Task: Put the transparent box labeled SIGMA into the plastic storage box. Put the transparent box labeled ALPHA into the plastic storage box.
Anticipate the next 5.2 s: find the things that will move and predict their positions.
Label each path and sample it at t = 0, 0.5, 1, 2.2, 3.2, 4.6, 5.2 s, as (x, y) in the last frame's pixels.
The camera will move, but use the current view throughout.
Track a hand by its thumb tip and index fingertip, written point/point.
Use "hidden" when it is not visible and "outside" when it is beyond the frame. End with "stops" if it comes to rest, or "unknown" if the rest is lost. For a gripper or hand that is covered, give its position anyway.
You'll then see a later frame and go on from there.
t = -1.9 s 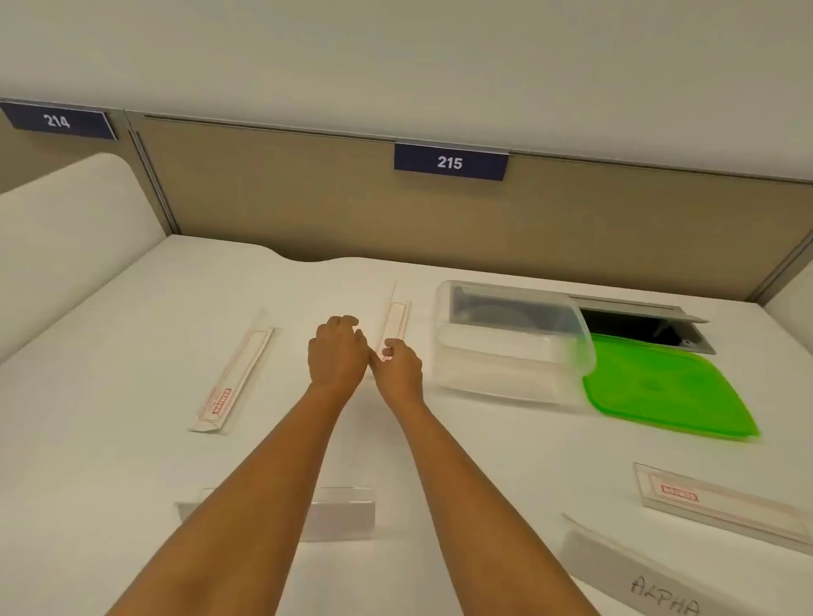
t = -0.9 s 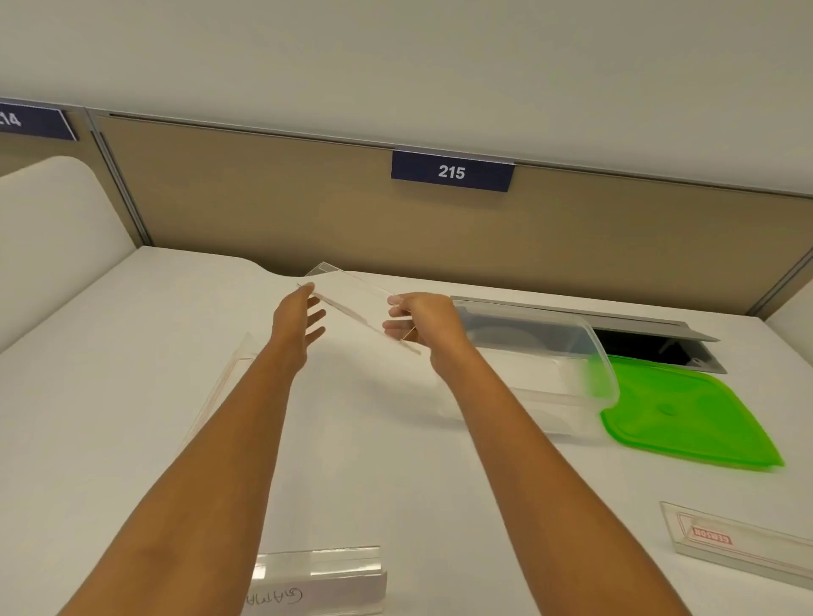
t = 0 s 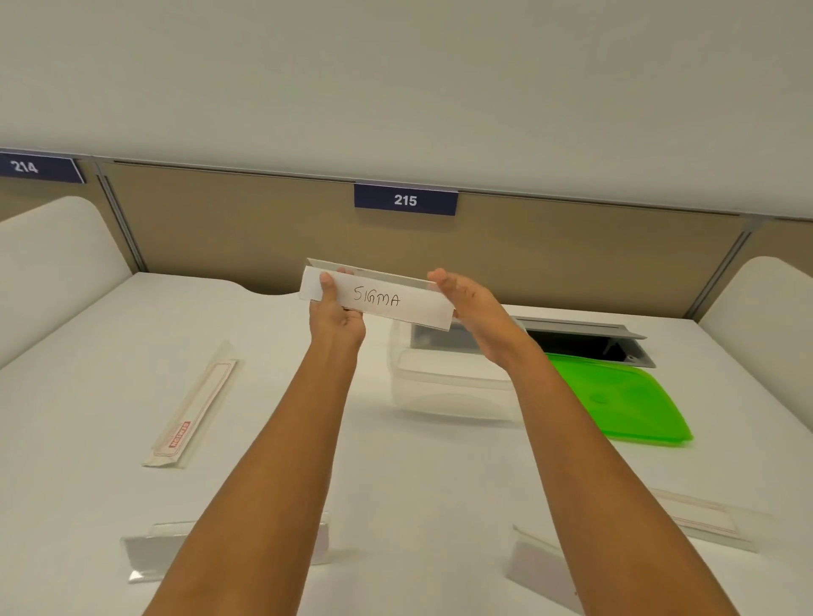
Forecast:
transparent box labeled SIGMA: (377, 296) (451, 308) (467, 320) (454, 360) (463, 363) (457, 366) (457, 366)
transparent box labeled ALPHA: (549, 572) (549, 572) (549, 572) (549, 572) (549, 572) (587, 582) (594, 560)
left hand: (330, 271)/(333, 274) (401, 298)/(352, 289) (427, 319)/(424, 299) (420, 352)/(421, 334) (442, 339)/(438, 329) (535, 573)/(511, 529) (532, 528)/(529, 525)
right hand: (435, 273)/(424, 280) (493, 309)/(489, 293) (504, 319)/(500, 305) (489, 355)/(484, 340) (503, 341)/(496, 328) (626, 596)/(621, 562) (647, 564)/(629, 538)

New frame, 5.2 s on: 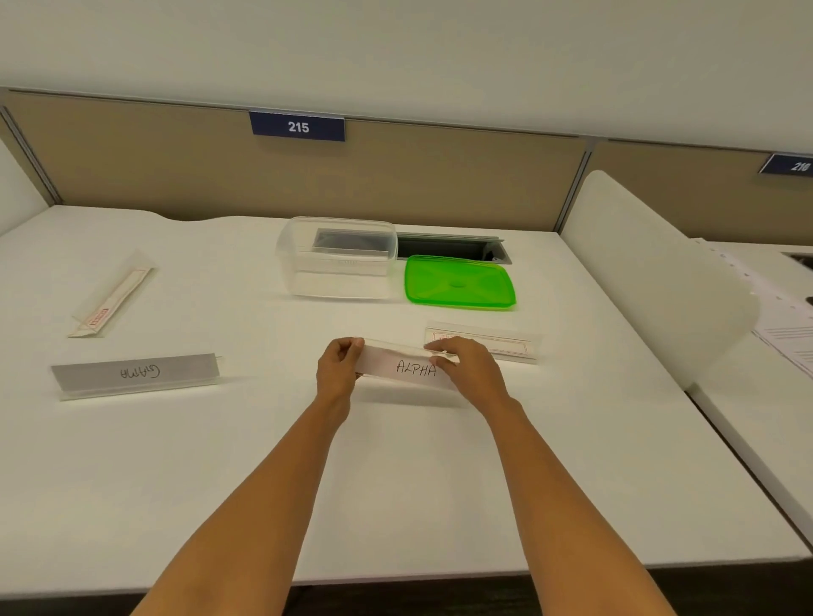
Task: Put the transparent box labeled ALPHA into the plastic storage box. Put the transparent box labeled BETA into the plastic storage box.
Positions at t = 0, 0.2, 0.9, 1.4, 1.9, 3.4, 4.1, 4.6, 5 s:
transparent box labeled ALPHA: (409, 366) (416, 347) (377, 291) (343, 225) (342, 236) (337, 280) stops
left hand: (359, 341)/(360, 343) (355, 325)/(354, 327) (313, 270)/(311, 274) (287, 212)/(283, 210) (294, 234)/(295, 224) (299, 254)/(301, 252) (316, 241)/(309, 249) (357, 261)/(357, 251) (417, 316)/(411, 311)
right hand: (432, 354)/(426, 344) (468, 317)/(470, 308) (432, 297)/(443, 274) (394, 232)/(401, 215) (382, 235)/(387, 218) (379, 254)/(378, 253) (385, 240)/(384, 239) (441, 276)/(438, 274) (512, 317)/(514, 309)

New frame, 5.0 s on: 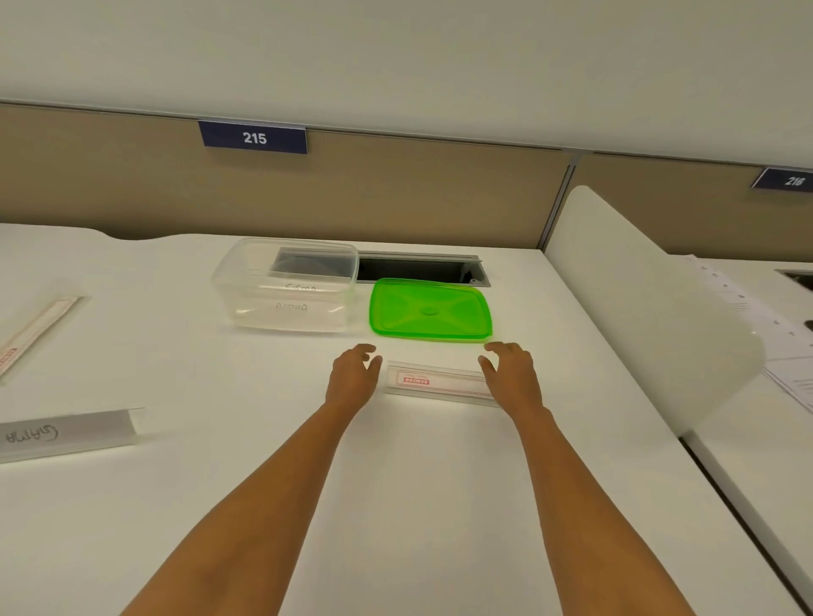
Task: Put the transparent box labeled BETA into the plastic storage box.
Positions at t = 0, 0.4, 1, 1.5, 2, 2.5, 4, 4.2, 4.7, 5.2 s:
transparent box labeled BETA: (445, 384) (453, 385) (448, 343) (407, 324) (342, 277) (288, 238) (296, 281) stops
left hand: (376, 356)/(372, 349) (392, 369)/(393, 364) (389, 328)/(390, 329) (341, 295)/(334, 293) (299, 263)/(288, 246) (242, 238)/(238, 219) (253, 268)/(254, 265) stops
right hand: (484, 356)/(488, 345) (489, 384)/(488, 375) (502, 339)/(503, 321) (459, 318)/(453, 304) (400, 273)/(400, 261) (342, 238)/(346, 224) (340, 270)/(340, 262) stops

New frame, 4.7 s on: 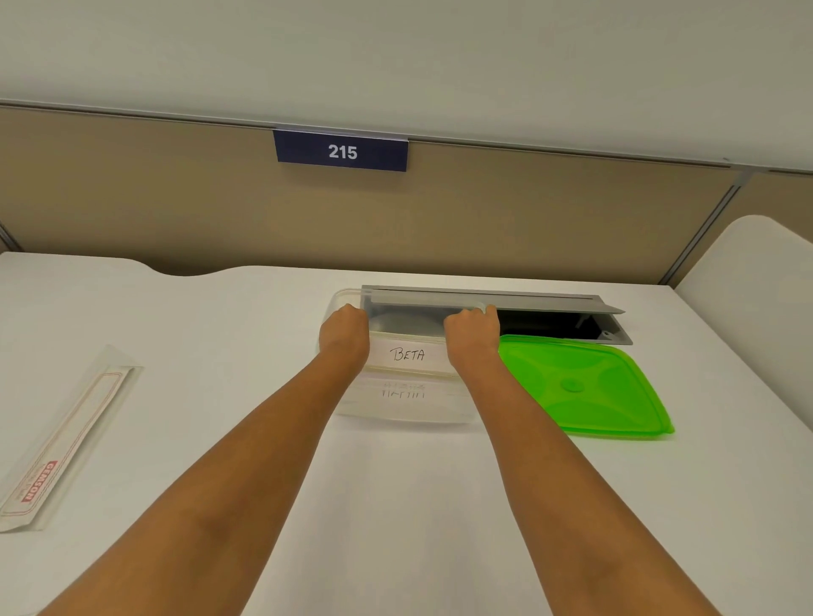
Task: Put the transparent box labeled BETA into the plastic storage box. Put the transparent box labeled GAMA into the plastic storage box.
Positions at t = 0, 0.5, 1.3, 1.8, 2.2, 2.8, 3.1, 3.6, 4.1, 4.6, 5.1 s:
transparent box labeled GAMA: outside outside outside outside outside outside outside outside (173, 567) (319, 503) (386, 408)
left hand: (358, 333)/(354, 325) (354, 336)/(353, 328) (359, 325)/(349, 331) (366, 400)/(353, 378) (308, 514)/(299, 478) outside outside outside (102, 495)/(104, 426) (236, 529)/(244, 483) (310, 416)/(313, 390)
right hand: (461, 338)/(455, 324) (460, 338)/(454, 322) (465, 333)/(464, 325) (470, 394)/(478, 374) (444, 491)/(445, 452) outside/(235, 566) outside/(207, 588) (201, 615)/(215, 576) (177, 546)/(202, 502) (336, 489)/(361, 454) (455, 399)/(520, 379)

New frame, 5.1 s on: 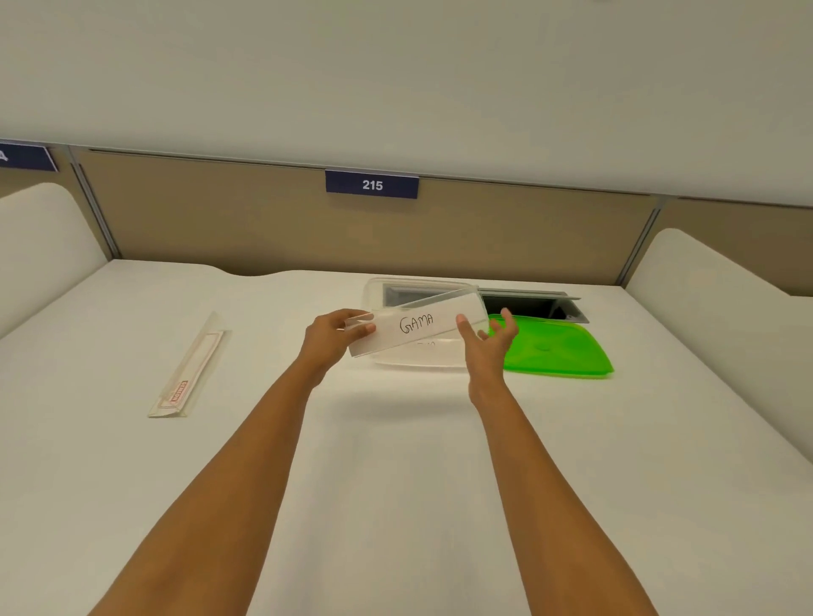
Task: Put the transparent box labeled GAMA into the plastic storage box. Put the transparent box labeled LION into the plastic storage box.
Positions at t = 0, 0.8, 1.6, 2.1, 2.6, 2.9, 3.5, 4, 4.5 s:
transparent box labeled GAMA: (417, 321) (449, 290) (426, 327) (423, 344) stops
left hand: (372, 325)/(371, 315) (413, 284)/(410, 274) (392, 323)/(390, 314) (387, 331)/(389, 326) (398, 330)/(394, 322) (415, 312)/(391, 327) (334, 314)/(336, 305) (202, 338)/(198, 319) (187, 348)/(193, 341)
right hand: (457, 318)/(497, 312) (479, 293)/(473, 279) (451, 328)/(448, 315) (453, 331)/(441, 329) (456, 332)/(442, 328) (449, 319)/(443, 322) (381, 311)/(380, 306) (232, 347)/(239, 341) (213, 347)/(225, 335)

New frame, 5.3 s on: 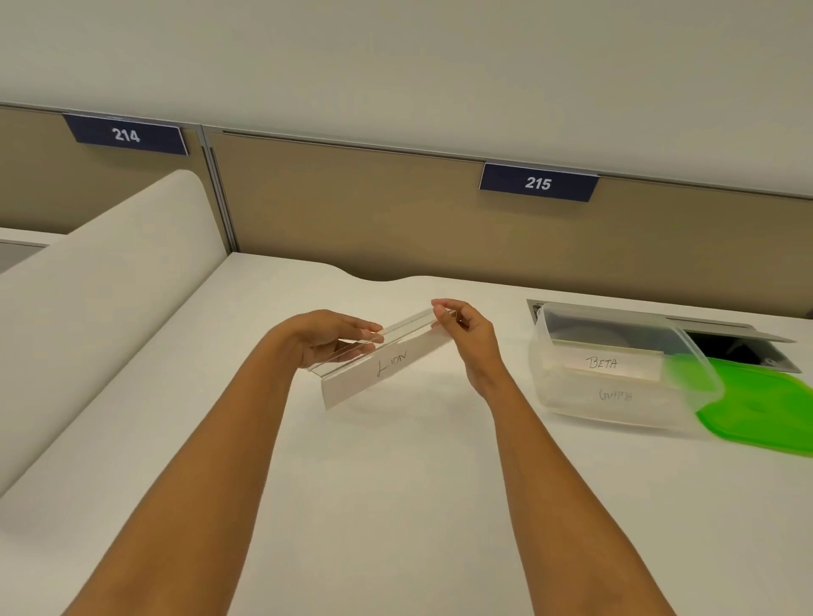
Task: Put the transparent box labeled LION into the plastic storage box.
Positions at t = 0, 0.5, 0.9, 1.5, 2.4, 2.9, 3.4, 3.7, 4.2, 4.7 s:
transparent box labeled LION: (387, 359) (465, 334) (559, 338) (672, 346) (648, 346) (615, 356) (601, 359) (597, 360) (602, 359) (607, 360)
left hand: (367, 339)/(381, 334) (417, 288)/(423, 297) (502, 346)/(502, 311) (607, 334)/(609, 305) (588, 337)/(590, 315) (562, 346)/(566, 326) (557, 347)/(556, 332) (555, 344)/(553, 334) (572, 334)/(573, 311) (560, 323)/(532, 315)
right hand: (435, 307)/(431, 302) (524, 295)/(525, 302) (624, 304)/(623, 308) (734, 349)/(737, 327) (704, 346)/(709, 331) (671, 351)/(673, 337) (656, 347)/(656, 332) (653, 347)/(650, 334) (661, 342)/(650, 325) (687, 339)/(670, 338)

